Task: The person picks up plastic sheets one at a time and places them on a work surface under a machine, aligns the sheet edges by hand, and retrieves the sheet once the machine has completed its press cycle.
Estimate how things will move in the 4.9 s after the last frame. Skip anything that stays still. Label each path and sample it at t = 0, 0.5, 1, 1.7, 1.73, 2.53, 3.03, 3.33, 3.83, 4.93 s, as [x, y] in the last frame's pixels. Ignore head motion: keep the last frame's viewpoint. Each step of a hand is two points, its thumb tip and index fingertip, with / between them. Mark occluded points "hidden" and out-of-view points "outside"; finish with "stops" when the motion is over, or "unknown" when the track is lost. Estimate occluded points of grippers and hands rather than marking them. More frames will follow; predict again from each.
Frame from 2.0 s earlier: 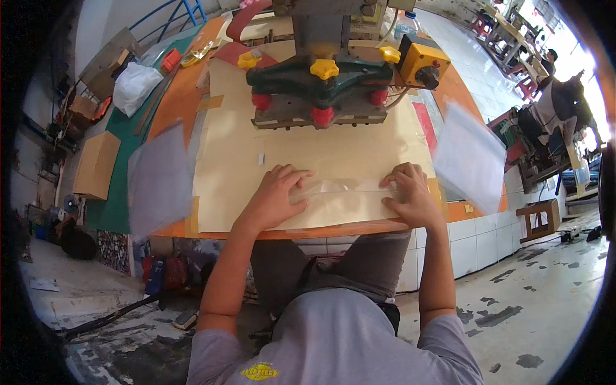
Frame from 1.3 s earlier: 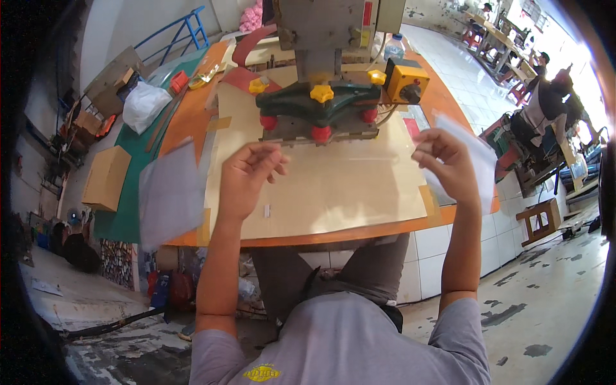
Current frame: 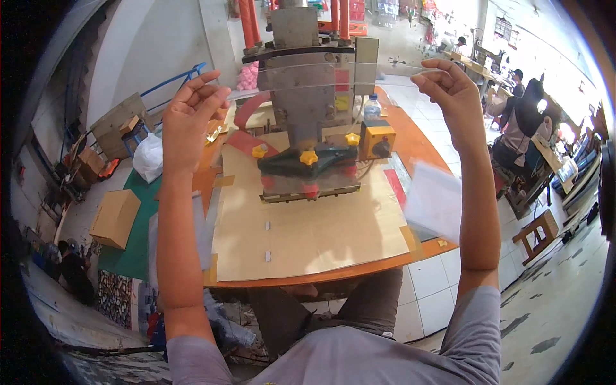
clear plastic sheet: [322, 116] [313, 122] [324, 129] [438, 144] [446, 150] [444, 204] hidden hidden hidden hidden
left hand: [222, 89]/[219, 72] [214, 98]/[214, 82] [225, 101]/[223, 84] [242, 215]/[238, 197] [234, 225]/[229, 208] [198, 269]/[194, 261] [193, 260]/[193, 261] [179, 253]/[176, 249] [177, 248]/[177, 256] [146, 234]/[142, 229]
right hand: [419, 76]/[420, 63] [409, 86]/[409, 72] [426, 99]/[422, 87] [489, 117]/[487, 116] [494, 124]/[492, 122] [475, 176]/[481, 174] [404, 250]/[408, 236] [395, 253]/[401, 238] [395, 254]/[400, 242] [394, 254]/[399, 243]

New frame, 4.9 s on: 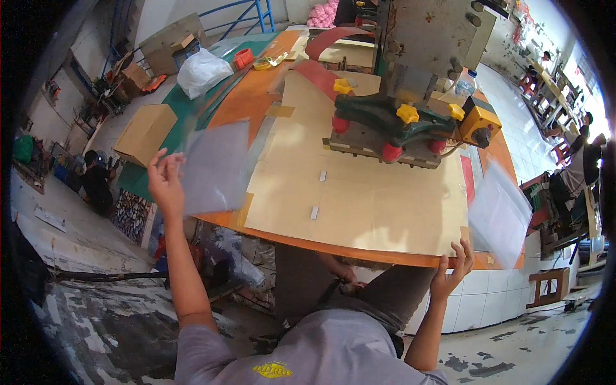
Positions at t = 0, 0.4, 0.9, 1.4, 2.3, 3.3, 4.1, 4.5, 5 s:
clear plastic sheet: [204, 162] [335, 258] [401, 211] [439, 136] [454, 115] [427, 195] [375, 238] [370, 230] [368, 228]
left hand: [171, 157]/[168, 151] [357, 305]/[372, 296] [343, 178]/[339, 159] [334, 66]/[346, 74] [344, 46]/[351, 53] [311, 163]/[310, 157] [341, 276]/[334, 233] [340, 265]/[328, 225] [341, 263]/[328, 223]
right hand: [444, 252]/[452, 241] [389, 244]/[384, 227] [479, 194]/[476, 186] [538, 133]/[527, 133] [550, 124]/[539, 122] [519, 214]/[517, 209] [410, 283]/[423, 242] [406, 262]/[419, 228] [409, 257]/[420, 225]

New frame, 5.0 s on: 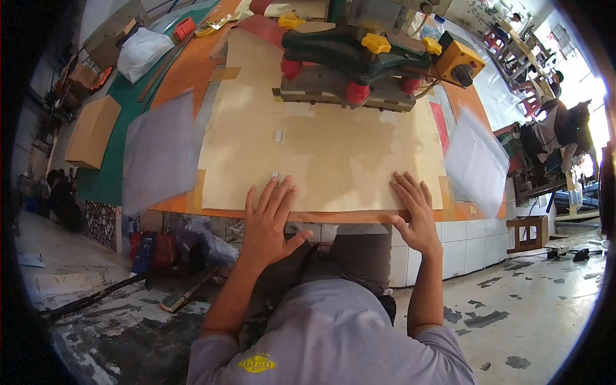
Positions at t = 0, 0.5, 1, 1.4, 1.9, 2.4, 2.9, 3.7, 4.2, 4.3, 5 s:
clear plastic sheet: [337, 187] [339, 183] [337, 183] [335, 182] [334, 182] [336, 179] [337, 174] [342, 173] [340, 171] [339, 167] [340, 159]
left hand: [313, 229]/[291, 187] [307, 225]/[289, 186] [300, 224]/[286, 188] [272, 226]/[256, 202] [274, 219]/[254, 203] [269, 221]/[253, 204] [274, 134]/[265, 117] [282, 130]/[282, 117] [290, 184]/[290, 160] [292, 182]/[291, 156] [295, 177]/[291, 145]
right hand: [387, 215]/[395, 178] [386, 213]/[394, 178] [383, 214]/[393, 182] [396, 224]/[401, 197] unknown

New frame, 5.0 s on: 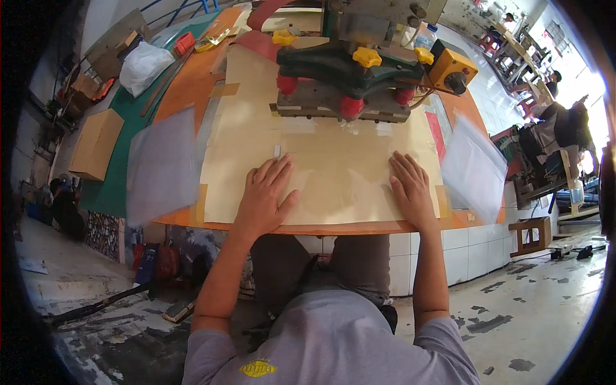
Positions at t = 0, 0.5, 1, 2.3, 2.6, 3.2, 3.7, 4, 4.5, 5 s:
clear plastic sheet: [338, 172] [338, 173] [338, 173] [336, 172] [332, 174] [337, 171] [335, 170] [336, 171] [341, 219] [345, 234]
left hand: [294, 191]/[290, 160] [294, 190]/[289, 159] [293, 189]/[288, 160] [273, 229]/[266, 205] [273, 230]/[266, 205] [274, 230]/[267, 207] [271, 229]/[265, 206] [272, 229]/[266, 207] [267, 224]/[262, 202] [326, 217]/[327, 196]
right hand: [394, 177]/[395, 158] [392, 177]/[395, 157] [390, 177]/[394, 156] [373, 222]/[380, 196] [374, 221]/[379, 196] [376, 218]/[364, 202] [377, 235]/[371, 217] [381, 227]/[372, 209] [396, 262]/[386, 253] [390, 283]/[383, 275]

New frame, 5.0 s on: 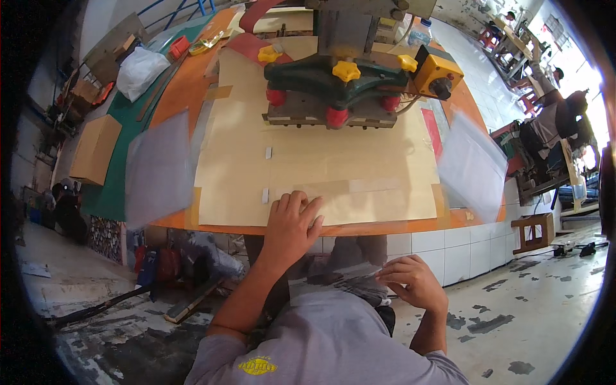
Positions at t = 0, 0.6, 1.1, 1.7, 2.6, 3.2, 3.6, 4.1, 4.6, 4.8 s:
clear plastic sheet: [339, 236] [337, 237] [338, 237] [338, 231] [335, 229] [331, 188] [331, 173] stops
left hand: [319, 218]/[319, 197] [318, 219]/[312, 190] [320, 228]/[313, 198] [318, 228]/[310, 200] [320, 225]/[309, 197] [315, 220]/[303, 191] [309, 201]/[296, 170] [307, 197]/[294, 167] unknown
right hand: [385, 285]/[378, 276] [386, 283]/[380, 277] [387, 283]/[380, 276] [372, 241]/[378, 215] [356, 223]/[366, 187] [352, 162]/[360, 133] [378, 175]/[384, 150] [390, 180]/[393, 160] [387, 183]/[388, 162] [386, 183]/[389, 162]

